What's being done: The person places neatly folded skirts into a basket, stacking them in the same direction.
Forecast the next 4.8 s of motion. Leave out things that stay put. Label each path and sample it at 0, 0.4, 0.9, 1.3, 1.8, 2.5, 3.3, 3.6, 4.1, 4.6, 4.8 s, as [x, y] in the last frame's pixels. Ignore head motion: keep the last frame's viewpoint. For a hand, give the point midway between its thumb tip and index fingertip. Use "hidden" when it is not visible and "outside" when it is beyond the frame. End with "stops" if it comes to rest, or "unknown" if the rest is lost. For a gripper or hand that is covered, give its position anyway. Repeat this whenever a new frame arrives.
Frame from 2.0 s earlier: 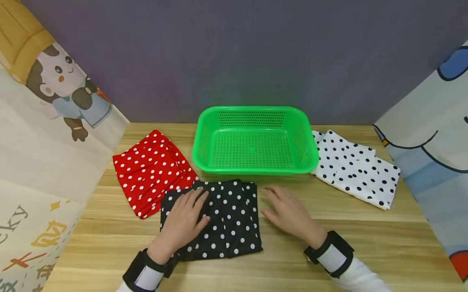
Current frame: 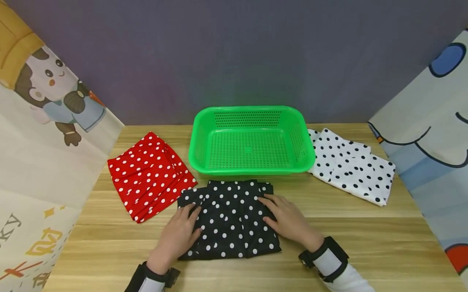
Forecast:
black polka-dot skirt: [229, 221] [239, 219] [250, 217] [255, 217] [254, 217] [255, 217] [255, 217] [255, 217] [257, 218] [259, 210] [259, 203]
left hand: [201, 222] [211, 221] [222, 219] [227, 218] [224, 212] [216, 208] [219, 211] [220, 211] [219, 215] [219, 210] [219, 205]
right hand: [264, 210] [275, 207] [286, 207] [291, 207] [294, 201] [298, 203] [295, 205] [295, 204] [299, 205] [304, 199] [303, 194]

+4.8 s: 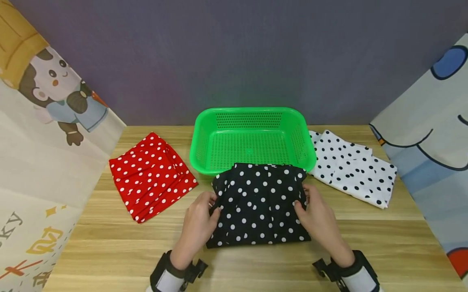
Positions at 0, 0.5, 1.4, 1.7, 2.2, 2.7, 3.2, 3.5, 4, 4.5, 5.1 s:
black polka-dot skirt: [259, 204] [257, 189] [254, 159] [254, 148] [254, 134] [254, 131] [254, 137] [254, 141] [253, 144] stops
left hand: [219, 206] [217, 190] [217, 155] [216, 143] [218, 129] [219, 127] [221, 131] [222, 135] [224, 138] [225, 140] [229, 145]
right hand: [304, 195] [301, 180] [298, 145] [297, 133] [296, 120] [291, 118] [288, 126] [286, 130] [284, 133] [281, 134] [280, 140]

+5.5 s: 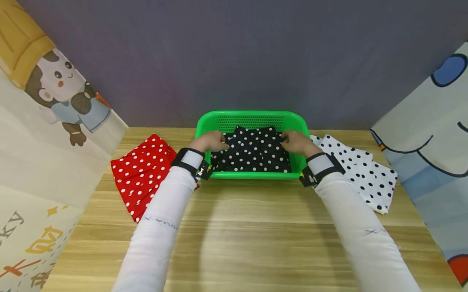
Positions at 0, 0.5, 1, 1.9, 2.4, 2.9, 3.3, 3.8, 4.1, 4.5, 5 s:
red polka-dot skirt: [151, 177] [151, 177] [151, 177] [151, 177] [151, 177] [151, 177] [151, 177] [154, 178] [154, 178] [156, 183] [164, 195]
left hand: [229, 145] [225, 151] [222, 163] [209, 190] [185, 186] [164, 173] [154, 165] [149, 165] [150, 165] [151, 171] [156, 186]
right hand: [285, 140] [285, 148] [287, 165] [288, 195] [274, 204] [267, 207] [264, 210] [258, 212] [258, 213] unknown

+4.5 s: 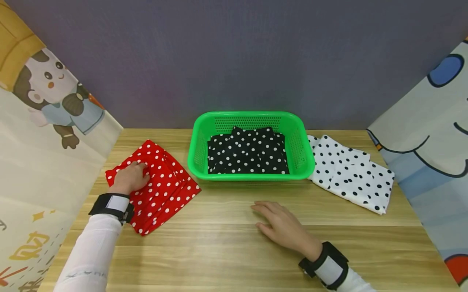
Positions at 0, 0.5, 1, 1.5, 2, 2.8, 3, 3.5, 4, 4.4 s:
red polka-dot skirt: [151, 187] [160, 199] [170, 209] [183, 217] [195, 220] [220, 224] [226, 224] [240, 222] [247, 220] [247, 221]
left hand: [147, 174] [151, 189] [162, 202] [173, 211] [182, 216] [202, 228] [207, 230] [223, 234] [228, 235] [223, 220]

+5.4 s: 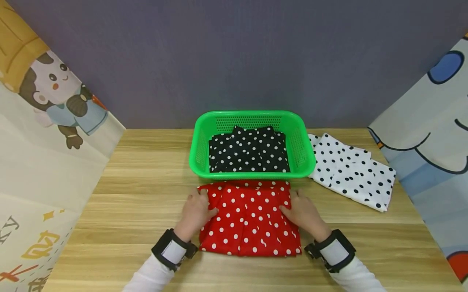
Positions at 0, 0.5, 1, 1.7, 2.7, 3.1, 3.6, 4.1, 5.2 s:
red polka-dot skirt: [249, 218] [249, 218] [249, 219] [250, 221] [254, 221] [255, 216] [254, 198] [255, 180] [255, 144]
left hand: [212, 204] [210, 204] [216, 206] [215, 210] [216, 213] [216, 211] [215, 191] [217, 171] [219, 133]
right hand: [288, 202] [287, 201] [286, 205] [289, 206] [296, 208] [296, 204] [296, 185] [297, 165] [295, 130]

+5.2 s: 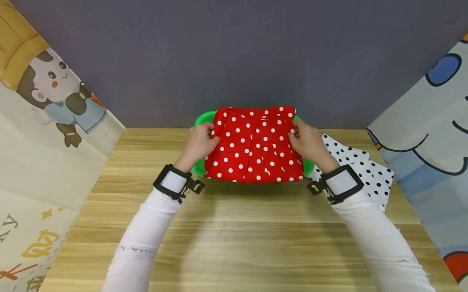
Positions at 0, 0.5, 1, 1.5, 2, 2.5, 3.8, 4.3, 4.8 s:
red polka-dot skirt: [254, 144] [254, 135] [253, 138] [252, 143] [251, 145] [251, 147] stops
left hand: [218, 132] [219, 124] [219, 130] [221, 134] [223, 135] [224, 137] [227, 142] [224, 151] [222, 168]
right hand: [294, 130] [294, 120] [288, 122] [284, 128] [280, 132] [280, 138] [283, 143] [295, 153] [323, 158]

